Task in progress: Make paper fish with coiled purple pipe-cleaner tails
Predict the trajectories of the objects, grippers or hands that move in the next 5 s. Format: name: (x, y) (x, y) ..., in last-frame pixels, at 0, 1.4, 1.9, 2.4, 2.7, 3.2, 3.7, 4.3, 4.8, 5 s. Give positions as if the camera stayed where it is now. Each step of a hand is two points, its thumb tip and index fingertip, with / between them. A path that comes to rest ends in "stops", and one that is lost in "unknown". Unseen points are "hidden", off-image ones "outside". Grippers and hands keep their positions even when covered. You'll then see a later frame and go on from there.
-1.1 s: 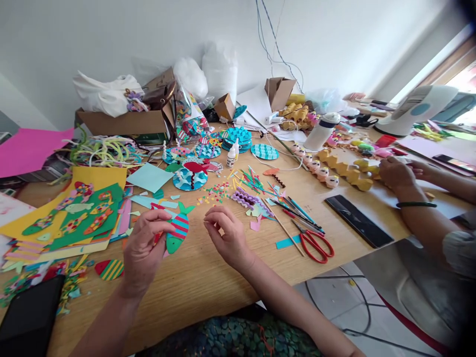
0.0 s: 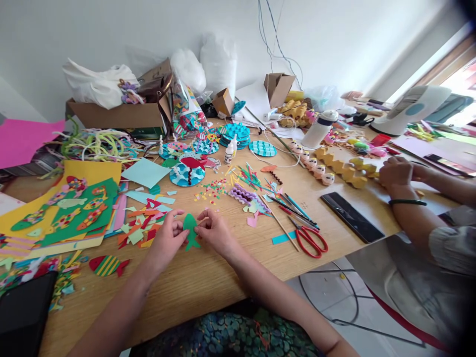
red paper fish with green and yellow stripes on one side: (107, 266) (107, 266) (107, 266) (107, 266) (107, 266) (107, 266) (107, 266) (107, 266) (103, 280) (104, 279)
white glue bottle with yellow label: (234, 145) (234, 145) (234, 145) (238, 140) (248, 130) (223, 188) (215, 206) (221, 218) (234, 225) (235, 223)
left hand: (190, 228)/(185, 215) (191, 232)/(197, 232) (193, 234)/(197, 232) unknown
right hand: (196, 230)/(196, 221) (232, 161)/(235, 156) (233, 148)/(235, 148) (234, 144)/(236, 144) (246, 138)/(246, 136) (230, 190)/(226, 189) (219, 215)/(218, 205) (219, 230)/(221, 218) (229, 236)/(231, 226) (229, 235)/(232, 226)

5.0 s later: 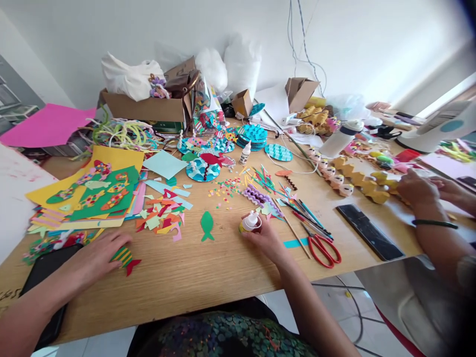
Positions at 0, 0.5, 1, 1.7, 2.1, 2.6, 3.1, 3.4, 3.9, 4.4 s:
red paper fish with green and yellow stripes on one side: (123, 257) (137, 226) (205, 215) (227, 228) (228, 229) (233, 223) (229, 227) (235, 223) stops
white glue bottle with yellow label: (250, 222) (249, 200) stops
left hand: (118, 258)/(131, 248) (149, 231)/(150, 225) (206, 218)/(204, 217) (200, 232)/(209, 227) (200, 234)/(209, 229) (220, 243)/(228, 234) (216, 235)/(222, 229) (196, 224)/(209, 222) (211, 230)/(209, 222) (206, 227)/(211, 222)
right hand: (241, 233)/(245, 224) (242, 211)/(243, 202) (222, 231)/(223, 222) (234, 235)/(223, 233) (228, 237)/(223, 234) (228, 235)/(226, 236) (233, 236)/(224, 230) (231, 239)/(231, 228) stops

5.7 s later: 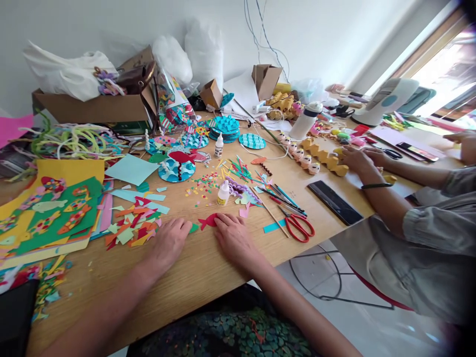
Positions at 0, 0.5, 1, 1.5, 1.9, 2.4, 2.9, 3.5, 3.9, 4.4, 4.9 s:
green paper fish with red and blue stripes on one side: (191, 229) (191, 227) (191, 226) (190, 226) (183, 228) (174, 231) stops
red paper fish with green and yellow stripes on one side: (210, 220) (211, 218) (214, 211) stops
white glue bottle with yellow label: (223, 193) (223, 193) (223, 193) (223, 193) (211, 206) (221, 205) (247, 196) (235, 194) (231, 199) (227, 197) (223, 202)
left hand: (182, 232)/(187, 235) (191, 234)/(193, 237) (187, 241)/(194, 232) (188, 242)/(195, 231) (213, 211)/(213, 196) (210, 199)/(217, 198) (199, 230)/(213, 223) (212, 227)/(219, 218) (212, 224)/(218, 217) stops
right hand: (216, 230)/(212, 223) (221, 226)/(214, 221) (226, 206)/(228, 192) (222, 205)/(223, 198) (209, 220)/(214, 213) (217, 211)/(224, 196) (243, 198)/(249, 191) (226, 200)/(232, 193) (221, 206)/(228, 201) (219, 203)/(225, 202) (216, 205)/(223, 207)

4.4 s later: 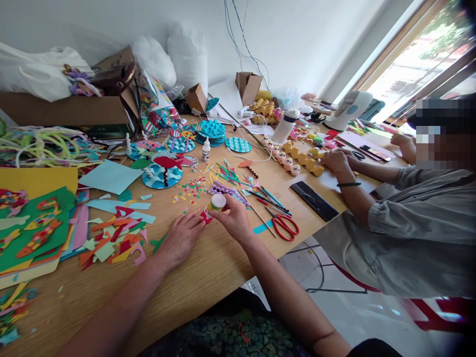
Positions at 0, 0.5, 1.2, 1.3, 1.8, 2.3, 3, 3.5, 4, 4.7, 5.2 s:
right hand: (208, 209)/(214, 207) (206, 212)/(212, 213) (206, 213)/(210, 204) (206, 213)/(210, 205) (213, 206)/(217, 197) (206, 209)/(212, 204) (205, 211)/(209, 204) (206, 212)/(210, 202) (205, 213)/(210, 205) (207, 212)/(212, 202) (208, 210)/(213, 199)

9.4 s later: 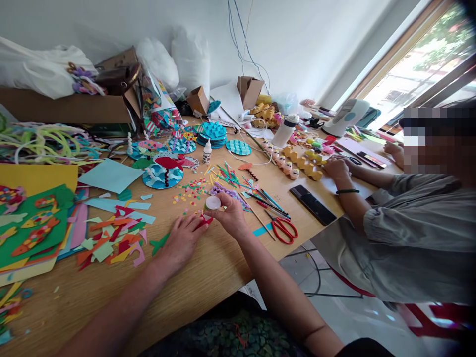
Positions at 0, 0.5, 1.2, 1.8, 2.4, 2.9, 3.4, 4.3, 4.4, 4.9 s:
white glue bottle with yellow label: (212, 204) (216, 202) (214, 204) (215, 202) (215, 205) (213, 204) (214, 203) (217, 203) (221, 200) (221, 199)
right hand: (204, 209)/(212, 209) (206, 209)/(213, 205) (206, 210)/(214, 204) (207, 210)/(214, 204) (207, 210)/(215, 208) (206, 211)/(214, 208) (207, 211)/(212, 204) (209, 209)/(214, 203) (212, 206)/(218, 199) (213, 206)/(219, 195)

